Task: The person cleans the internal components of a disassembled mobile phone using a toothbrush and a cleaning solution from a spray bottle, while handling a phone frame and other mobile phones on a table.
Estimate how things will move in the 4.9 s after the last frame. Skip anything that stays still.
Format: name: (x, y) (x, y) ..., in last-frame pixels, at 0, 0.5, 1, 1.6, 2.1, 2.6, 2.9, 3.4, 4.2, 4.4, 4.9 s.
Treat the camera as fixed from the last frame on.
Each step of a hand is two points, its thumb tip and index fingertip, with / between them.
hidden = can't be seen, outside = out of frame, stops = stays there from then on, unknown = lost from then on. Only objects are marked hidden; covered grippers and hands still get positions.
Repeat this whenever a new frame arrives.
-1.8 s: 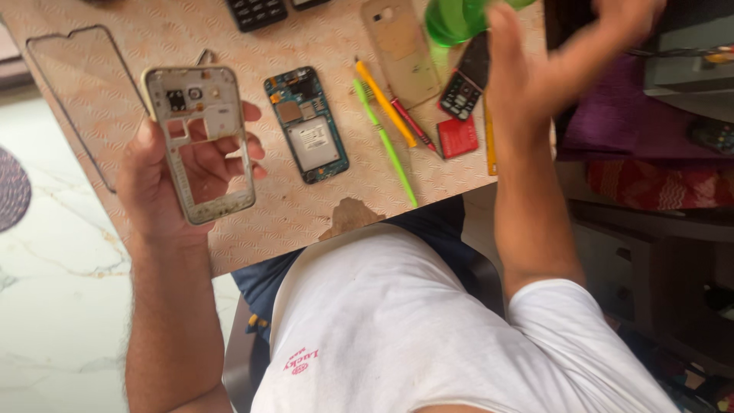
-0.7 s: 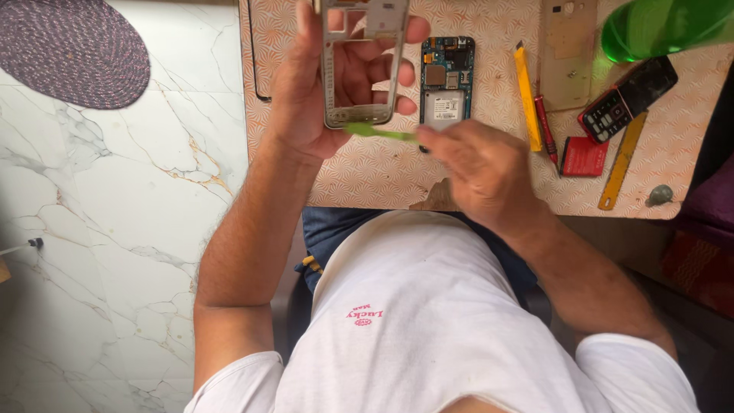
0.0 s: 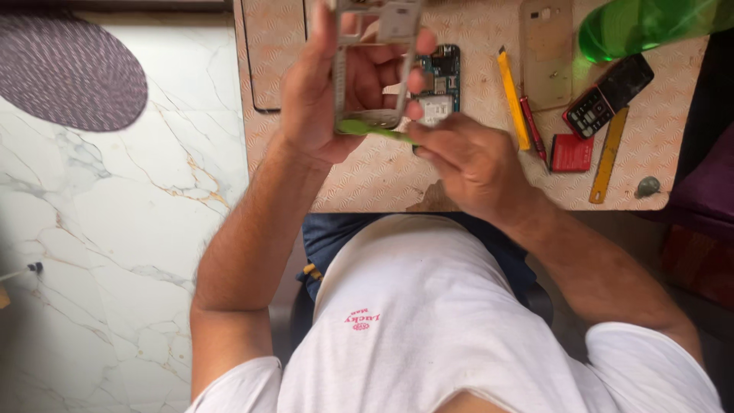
silver phone frame: (376, 49) (384, 58) (401, 60) (406, 104) (401, 125) (404, 117) (395, 126) (402, 127) (392, 121) stops
green toothbrush: (413, 138) (442, 136) (431, 145) (457, 96) (472, 80) (479, 73) (483, 73) (473, 73) (495, 98) (498, 93) (484, 113)
left hand: (307, 15)/(399, 17) (327, 21)/(411, 20) (338, 27)/(421, 30) (367, 39)/(442, 68) (350, 65)/(429, 58) (376, 73)/(428, 48) (382, 97)/(422, 55) (402, 141)/(421, 58) (380, 86)/(420, 49) (372, 81)/(417, 52) (368, 80)/(422, 54)
right hand: (425, 149)/(417, 128) (442, 151)/(432, 134) (440, 157)/(435, 138) (468, 114)/(455, 101) (476, 70)/(465, 64) (479, 83)/(473, 70) (483, 82)/(481, 65) (472, 88)/(472, 68) (499, 104)/(494, 95) (504, 101)/(496, 95) (500, 110)/(491, 103)

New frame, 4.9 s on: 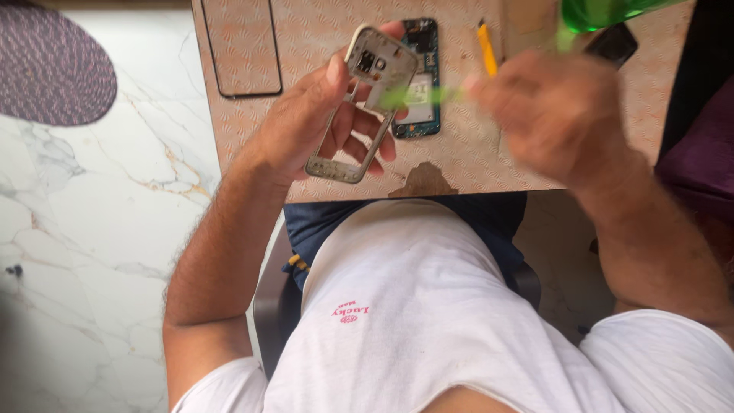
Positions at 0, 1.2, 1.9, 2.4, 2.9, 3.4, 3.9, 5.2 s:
silver phone frame: (362, 103) (373, 90) (370, 54) (350, 44) (352, 49) (346, 54) (356, 60) (375, 102)
green toothbrush: (459, 93) (441, 102) (438, 101) (392, 124) (406, 125) (398, 138) (399, 137) (445, 30)
left hand: (328, 63)/(392, 30) (335, 43)/(396, 15) (325, 27)/(391, 34) (283, 20)/(370, 7) (290, 32)/(374, 20) (287, 38)/(376, 26) (299, 38)/(380, 26) (290, 37)/(397, 34)
right hand: (478, 88)/(468, 81) (445, 101)/(441, 89) (456, 106)/(434, 101) (412, 131)/(399, 118) (431, 128)/(406, 113) (410, 147)/(393, 128) (424, 138)/(401, 125) (460, 44)/(437, 40)

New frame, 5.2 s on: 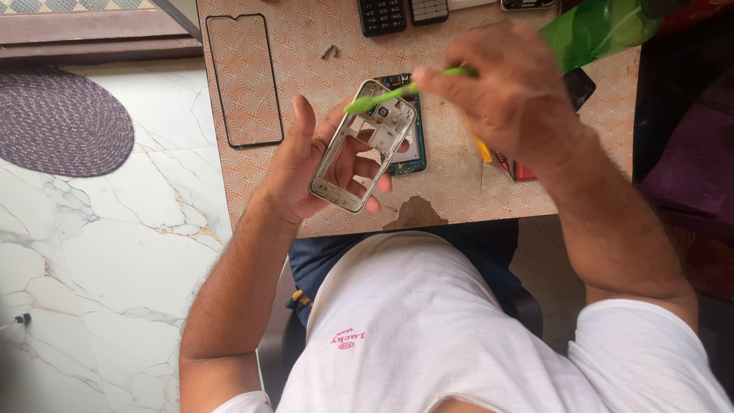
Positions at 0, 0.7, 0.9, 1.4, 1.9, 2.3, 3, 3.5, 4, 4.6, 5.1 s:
silver phone frame: (364, 145) (358, 136) (355, 133) (357, 137) (357, 133) (356, 130) (350, 126) (297, 101) (272, 96) (289, 85) (310, 84)
green toothbrush: (419, 85) (425, 93) (427, 98) (422, 93) (434, 96) (455, 95) (431, 126) (377, 176) (377, 151) (380, 150) (370, 148)
left hand: (290, 97)/(380, 89) (296, 99)/(369, 83) (290, 100)/(370, 85) (293, 100)/(372, 83) (294, 105)/(370, 80) (291, 98)/(367, 78) (302, 114)/(354, 76) (264, 109)/(318, 79) (244, 123)/(302, 55) (242, 104)/(331, 53) (242, 100)/(366, 63)
right hand: (432, 95)/(413, 93) (439, 96)/(426, 83) (443, 98)/(434, 84) (429, 104)/(415, 92) (455, 110)/(443, 95) (461, 104)/(453, 89) (442, 130)/(426, 127) (406, 177)/(385, 163) (394, 170)/(373, 151) (410, 146)/(384, 136) (404, 139)/(372, 134)

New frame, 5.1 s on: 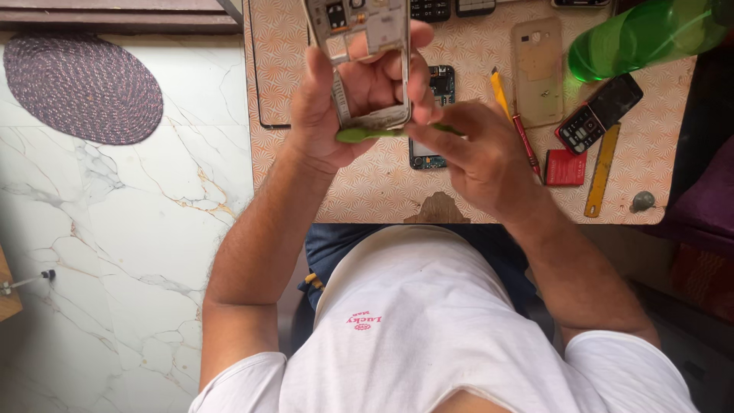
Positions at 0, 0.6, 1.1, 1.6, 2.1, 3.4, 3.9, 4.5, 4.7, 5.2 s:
silver phone frame: (364, 57) (357, 61) (356, 42) (364, 47) (363, 49) (346, 41) (357, 31) (358, 45) (361, 48) (371, 57)
green toothbrush: (408, 131) (444, 109) (436, 105) (444, 112) (427, 115) (404, 154) (407, 135) (438, 118) (427, 128) (422, 133)
left hand: (300, 63)/(418, 44) (298, 65)/(418, 33) (289, 25)/(407, 16) (300, 26)/(413, 24) (301, 27)/(411, 20) (287, 34)/(377, 6) (297, 27)/(391, 4) (296, 36)/(391, 22) (298, 32)/(394, 41) (303, 39)/(402, 50)
right hand: (442, 126)/(414, 115) (459, 115)/(431, 105) (449, 111)/(440, 113) (460, 121)/(443, 118) (447, 128)/(432, 121) (415, 164)/(405, 143) (431, 155)/(420, 136) (462, 128)/(448, 124) (467, 123)/(447, 122) (462, 125)/(445, 128)

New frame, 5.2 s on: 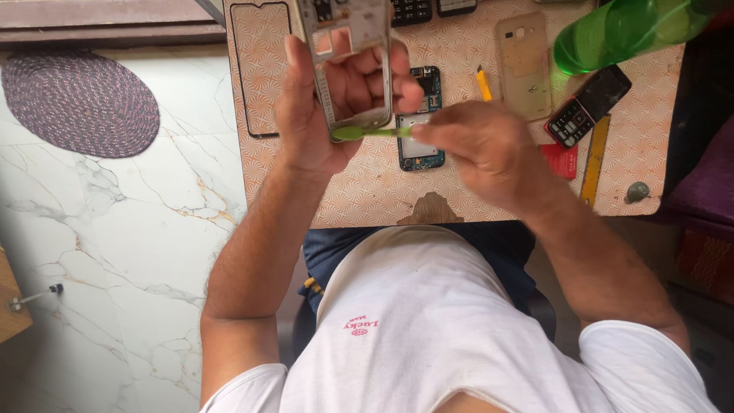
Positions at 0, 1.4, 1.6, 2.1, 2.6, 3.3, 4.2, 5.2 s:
silver phone frame: (347, 60) (326, 54) (325, 48) (380, 122) (383, 125) (378, 119) (375, 108) (378, 118)
green toothbrush: (408, 132) (396, 162) (401, 155) (424, 119) (453, 72) (472, 74) (463, 111) (481, 92)
left hand: (277, 47)/(379, 51) (267, 52)/(363, 18) (269, 51)/(351, 39) (311, 86)/(399, 92) (347, 104)/(399, 93) (336, 95)/(395, 83) (337, 92)/(391, 80) (345, 93)/(393, 107)
right hand: (448, 121)/(431, 126) (406, 181)/(396, 164) (419, 176)/(408, 160) (447, 121)/(431, 118) (476, 79)/(457, 75) (485, 87)/(481, 77) (487, 108)/(477, 105) (499, 89)/(479, 96)

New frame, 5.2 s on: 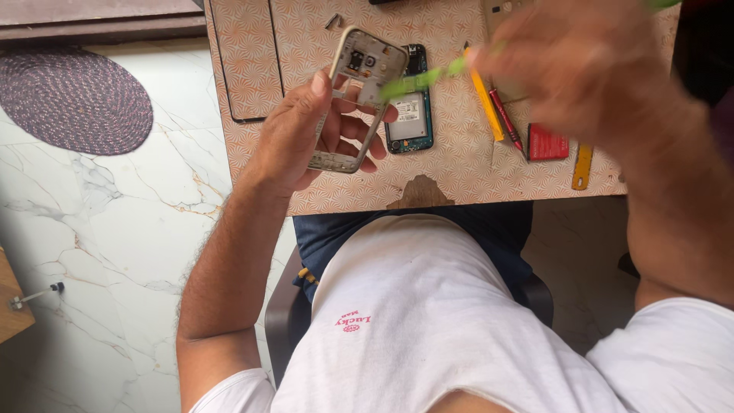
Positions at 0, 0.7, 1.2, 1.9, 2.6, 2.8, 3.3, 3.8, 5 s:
silver phone frame: (357, 101) (316, 62) (331, 61) (306, 56) (296, 55) (291, 55) (300, 55) (301, 58) (300, 51)
green toothbrush: (463, 65) (414, 117) (406, 137) (391, 148) (388, 144) (395, 137) (384, 141) (393, 140) (461, 127)
left hand: (316, 76)/(375, 88) (260, 52)/(348, 44) (271, 63)/(361, 27) (239, 60)/(332, 19) (236, 62)/(323, 22) (230, 59)/(318, 18) (238, 58)/(326, 27) (242, 62)/(331, 28) (247, 50)/(319, 40)
right hand: (483, 61)/(462, 70) (438, 125)/(420, 121) (427, 153)/(414, 144) (409, 171)/(399, 155) (400, 165)/(389, 148) (417, 152)/(401, 136) (412, 152)/(396, 136) (418, 148)/(401, 135) (477, 144)/(490, 132)

